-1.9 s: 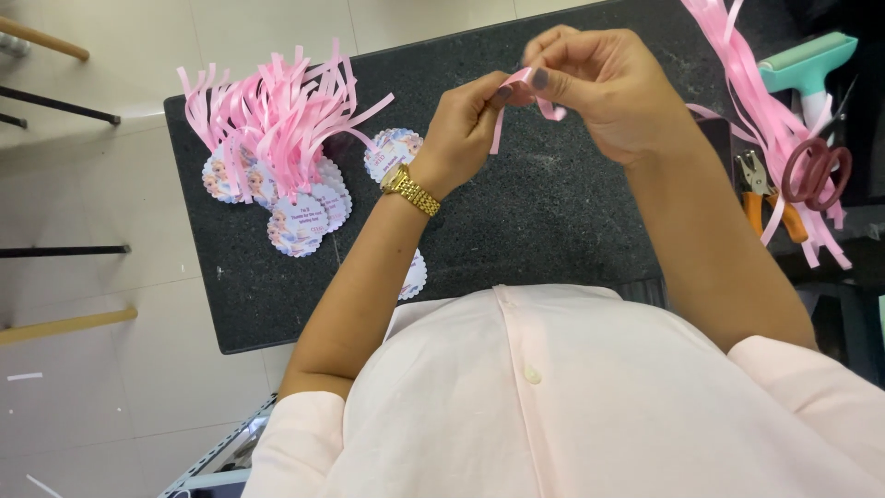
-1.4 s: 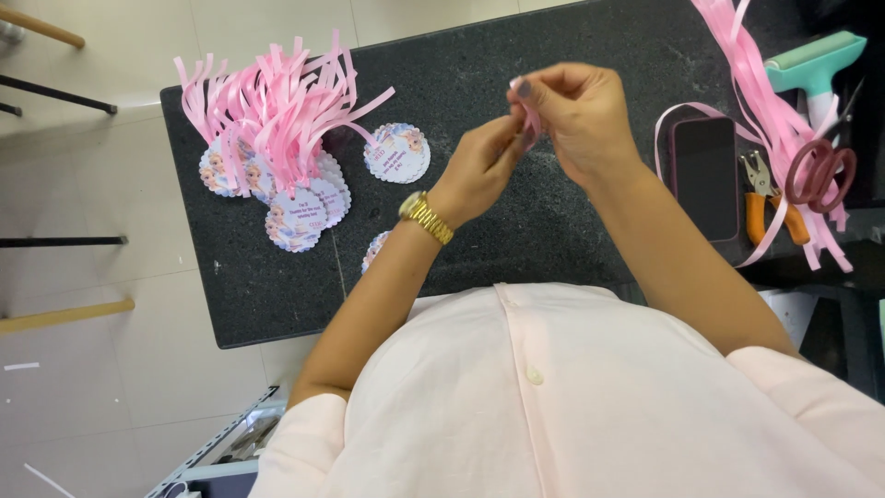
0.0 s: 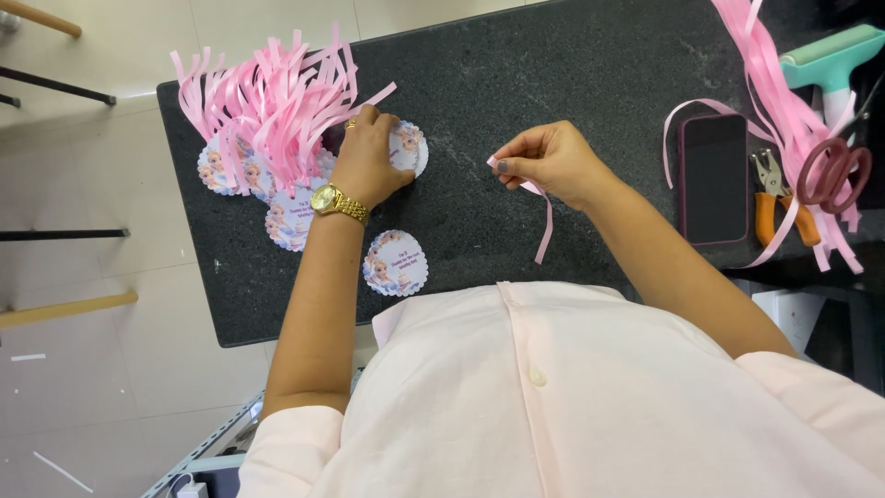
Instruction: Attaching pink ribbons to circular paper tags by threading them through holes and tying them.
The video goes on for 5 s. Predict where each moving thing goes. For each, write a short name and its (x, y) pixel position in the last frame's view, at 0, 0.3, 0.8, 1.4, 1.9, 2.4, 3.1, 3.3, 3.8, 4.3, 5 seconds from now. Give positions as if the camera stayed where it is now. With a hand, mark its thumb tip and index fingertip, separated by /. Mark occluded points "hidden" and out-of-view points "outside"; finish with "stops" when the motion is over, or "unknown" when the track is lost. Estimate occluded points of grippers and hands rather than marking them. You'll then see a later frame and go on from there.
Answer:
pink satin ribbon: (534, 190) (532, 190) (534, 192) (531, 195) (525, 195) (487, 174) (486, 175) (489, 176) (518, 202) (525, 207) (492, 144)
round scalloped paper tag: (401, 149) (400, 149) (401, 149) (405, 149) (413, 146) (413, 150) (407, 147) (398, 137) (431, 145) (452, 147) (449, 125)
left hand: (408, 176)/(395, 124) (408, 175)/(396, 127) (408, 177)/(396, 129) (418, 173)/(391, 124) (426, 171)/(397, 124) (436, 173)/(413, 123) (404, 162)/(398, 116) (387, 152)/(402, 138) (441, 137)/(441, 149) (451, 156)/(434, 127) (454, 165)/(446, 141)
right hand: (495, 169)/(492, 159) (493, 172)/(490, 160) (495, 173)/(492, 163) (491, 177)/(488, 166) (483, 172)/(479, 162) (440, 138)/(439, 128) (440, 148)/(439, 136) (448, 155)/(445, 138) (450, 153)/(450, 146) (459, 144)/(457, 141) (465, 144)/(461, 141)

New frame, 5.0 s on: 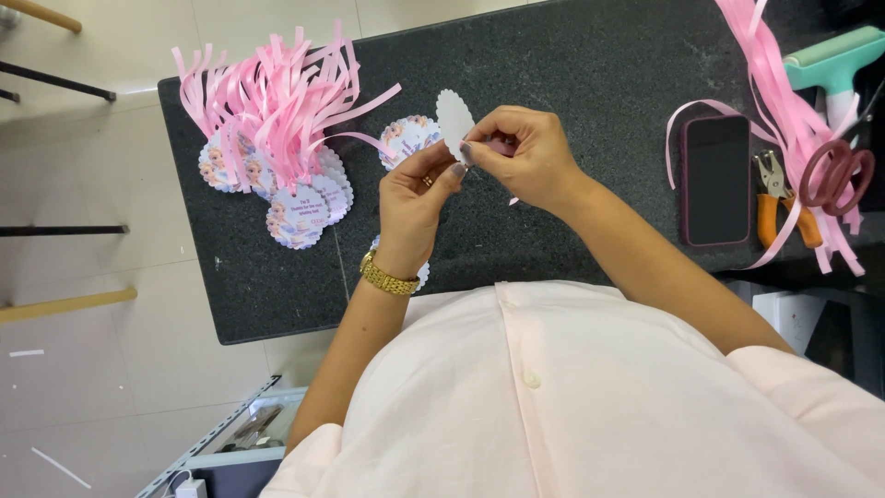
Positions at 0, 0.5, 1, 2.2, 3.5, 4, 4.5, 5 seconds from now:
pink satin ribbon: (498, 147) (498, 152) (531, 216) (469, 157) (490, 195) (517, 214) (500, 199) (517, 228)
round scalloped paper tag: (455, 127) (455, 134) (457, 131) (467, 126) (475, 143) (476, 152) stops
left hand: (459, 167)/(451, 142) (458, 162)/(457, 153) (460, 162)/(462, 166) (457, 153)/(443, 147) (471, 166)/(464, 163) (468, 164)/(468, 166) (467, 168)/(466, 168) (484, 163)/(477, 152)
right hand: (471, 145)/(467, 143) (469, 150)/(463, 148) (470, 150)/(473, 167) (483, 141)/(491, 185) (494, 156)/(490, 175) (485, 170)/(478, 161) (491, 163)/(483, 166) (482, 159)/(477, 161)

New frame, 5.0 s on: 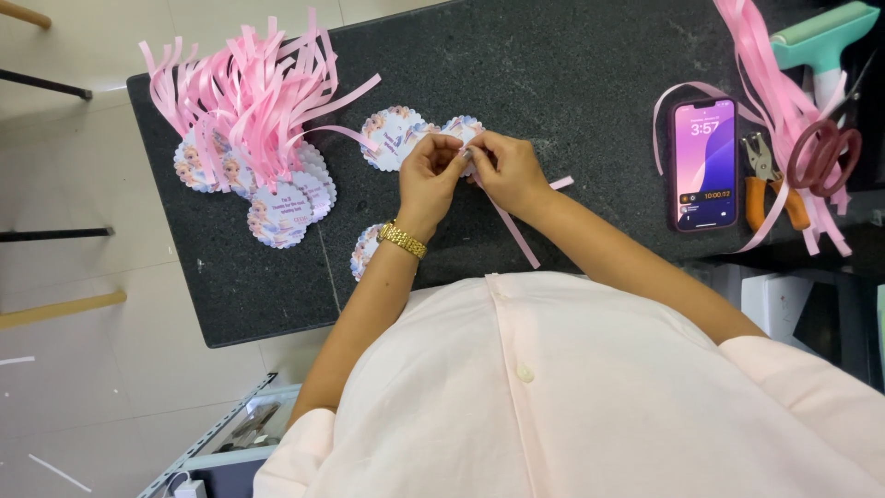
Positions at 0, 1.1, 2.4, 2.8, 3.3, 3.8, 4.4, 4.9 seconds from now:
pink satin ribbon: (505, 219) (510, 150) (489, 110) (478, 113) (485, 124) (479, 102) (480, 128) (485, 118)
round scalloped paper tag: (463, 141) (470, 131) (455, 105) (465, 131) (455, 130) (456, 135) (447, 126) (467, 163)
left hand: (468, 153)/(461, 142) (479, 145)/(501, 129) (481, 113)/(475, 75) (474, 120)/(459, 76) (477, 120)/(477, 90) (471, 126)/(470, 96) (471, 131)/(460, 79) (480, 142)/(466, 121)
right hand: (467, 149)/(462, 152) (527, 157)/(518, 144) (503, 107)/(499, 107) (481, 107)/(498, 97) (482, 115)/(496, 107) (490, 112)/(493, 113) (487, 124)/(483, 121) (478, 133)/(477, 124)

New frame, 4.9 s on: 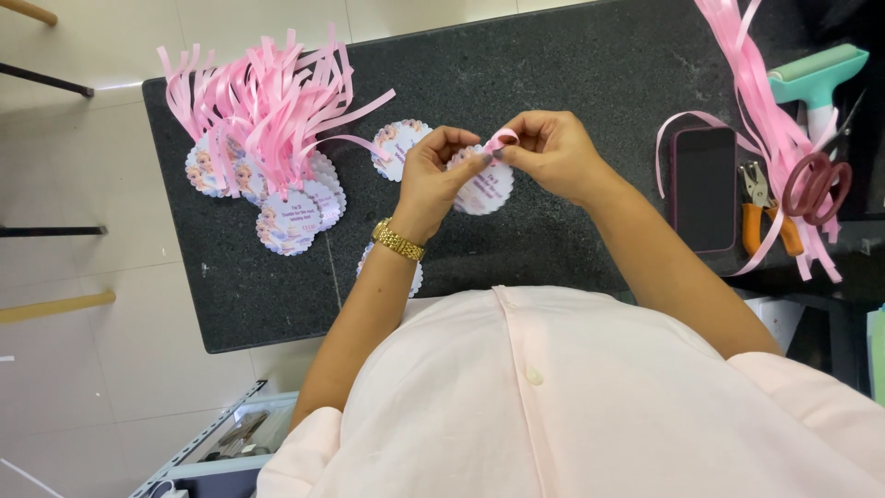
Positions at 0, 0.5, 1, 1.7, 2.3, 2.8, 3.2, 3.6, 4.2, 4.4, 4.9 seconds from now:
pink satin ribbon: (499, 140) (502, 138) (498, 150) (503, 150) (511, 172) (514, 183) (508, 198) (484, 169) (487, 155) (487, 143) (487, 164)
round scalloped paper tag: (480, 181) (472, 182) (448, 170) (466, 170) (467, 161) (481, 174) (481, 173) (473, 169) (445, 166) (422, 152) (446, 164)
left hand: (494, 162)/(481, 141) (485, 169)/(473, 149) (461, 168)/(465, 160) (477, 165)/(478, 168) (484, 177)/(488, 182) (483, 174)/(487, 177) (485, 175)/(491, 179) (470, 165)/(477, 171) (436, 163)/(448, 164) (417, 149)/(430, 151) (448, 156)/(457, 166)
right hand: (492, 153)/(491, 145) (514, 127)/(513, 128) (632, 83)/(598, 78) (529, 130)/(524, 148) (505, 144)/(492, 140) (498, 169)/(501, 168) (498, 166)/(504, 167) (489, 158)/(493, 159) (514, 161)/(509, 170) (547, 158)/(536, 162) (488, 163)/(474, 169)

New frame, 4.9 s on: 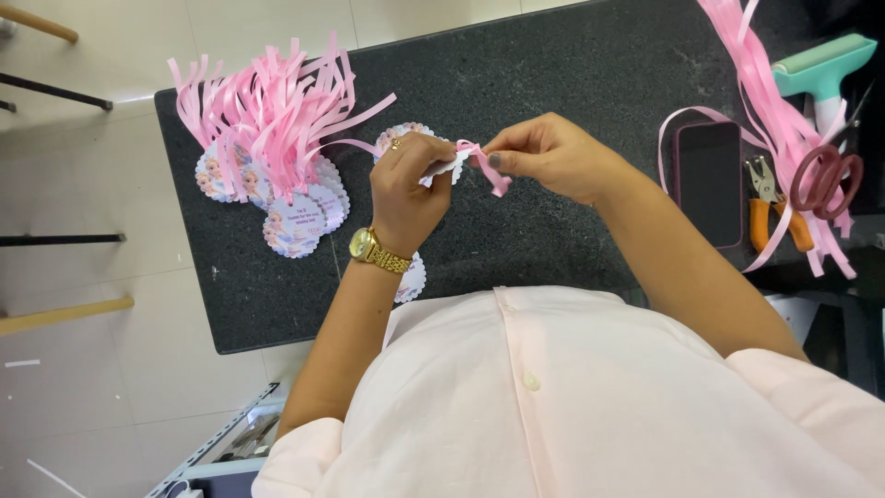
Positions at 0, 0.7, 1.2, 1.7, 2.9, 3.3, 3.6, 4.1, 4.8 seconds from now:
pink satin ribbon: (483, 162) (486, 161) (483, 165) (479, 147) (495, 165) (501, 162) (509, 175) (485, 204) (473, 169)
round scalloped paper tag: (442, 163) (438, 161) (433, 162) (432, 155) (458, 189) (459, 186) (451, 177) (475, 189) (454, 177)
left hand: (445, 155)/(453, 164) (449, 153)/(448, 160) (441, 157)/(443, 163) (450, 150)/(445, 154) (468, 163)/(469, 160) (466, 162)/(468, 161) (479, 177)/(475, 166) (470, 181)/(470, 198) (458, 163)/(467, 172)
right hand: (483, 160)/(470, 167) (495, 193)/(486, 163) (504, 180)/(489, 159) (499, 144)/(509, 134) (486, 179)/(471, 168) (489, 164)/(479, 163) (484, 186)/(477, 176) (490, 175)/(493, 182) (491, 168)/(475, 159)

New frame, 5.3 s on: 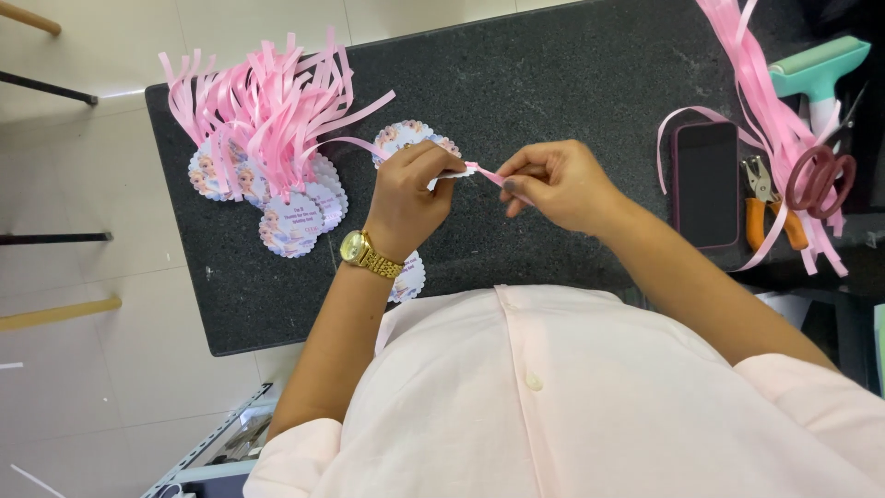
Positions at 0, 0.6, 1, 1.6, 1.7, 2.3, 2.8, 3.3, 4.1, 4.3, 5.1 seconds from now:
pink satin ribbon: (489, 176) (504, 151) (489, 156) (232, 153) (247, 174) (277, 193) stops
round scalloped paper tag: (451, 173) (460, 179) (459, 182) (254, 202) (268, 218) (297, 232) stops
pink satin ribbon: hidden hidden hidden hidden hidden (749, 119) (735, 113) (548, 56) (530, 84) (522, 158) (525, 229)
left hand: (447, 165)/(461, 171) (471, 168)/(462, 167) (470, 174)/(463, 169) (248, 195)/(212, 197) (273, 210)/(234, 208) (442, 183)/(422, 138) (448, 159)/(436, 129) (542, 63)/(564, 47) (527, 122)/(544, 104) (504, 161)/(493, 128) (499, 204)/(497, 195)
right hand: (506, 185)/(496, 178) (498, 152)/(495, 144) (496, 149)/(490, 155) (523, 103)/(529, 116) (541, 117)/(545, 129) (736, 116)/(755, 118) (731, 101)/(729, 100) (555, 45)/(550, 41) (520, 52)/(518, 68) (497, 126)/(503, 133) (496, 209)/(508, 189)

